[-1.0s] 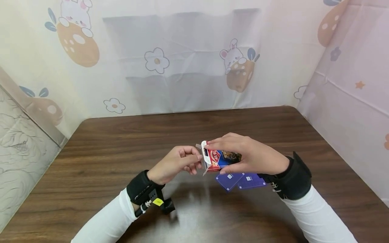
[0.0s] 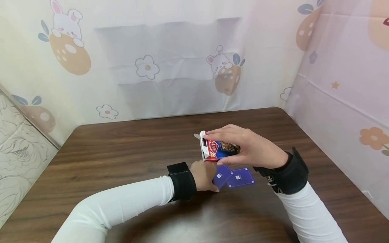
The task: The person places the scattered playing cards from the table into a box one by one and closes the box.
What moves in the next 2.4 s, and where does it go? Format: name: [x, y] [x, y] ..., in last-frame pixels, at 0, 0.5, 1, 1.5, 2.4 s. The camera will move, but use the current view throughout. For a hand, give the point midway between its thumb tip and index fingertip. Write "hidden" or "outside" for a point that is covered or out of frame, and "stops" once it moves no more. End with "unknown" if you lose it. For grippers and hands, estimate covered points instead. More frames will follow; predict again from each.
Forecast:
purple-backed playing card: [221, 176] [219, 176] [220, 176] [213, 174] [184, 145]
left hand: [223, 183] [220, 178] [221, 178] [213, 174] [181, 151]

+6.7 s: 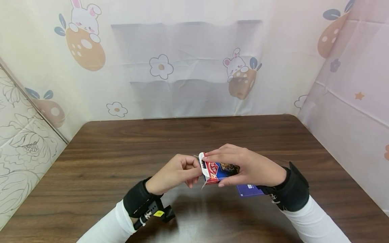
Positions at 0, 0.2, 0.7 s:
red and blue playing card box: [222, 170] [224, 168] [236, 160]
left hand: [207, 175] [207, 173] [221, 166]
right hand: [218, 175] [220, 172] [232, 165]

